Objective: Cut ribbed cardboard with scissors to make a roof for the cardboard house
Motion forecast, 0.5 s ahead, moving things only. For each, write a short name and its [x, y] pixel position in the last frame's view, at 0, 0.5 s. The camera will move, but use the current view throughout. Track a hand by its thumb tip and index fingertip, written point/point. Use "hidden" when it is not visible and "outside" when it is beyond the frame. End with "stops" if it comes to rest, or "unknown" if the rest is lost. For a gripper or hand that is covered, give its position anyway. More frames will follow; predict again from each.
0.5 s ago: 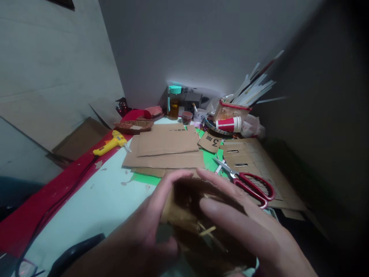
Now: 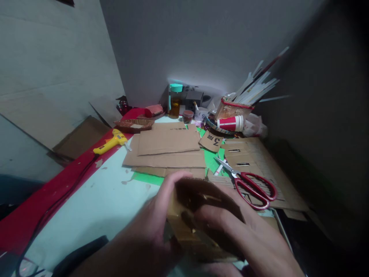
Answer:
right hand: [202, 255]/[196, 219] [204, 239]/[190, 213]

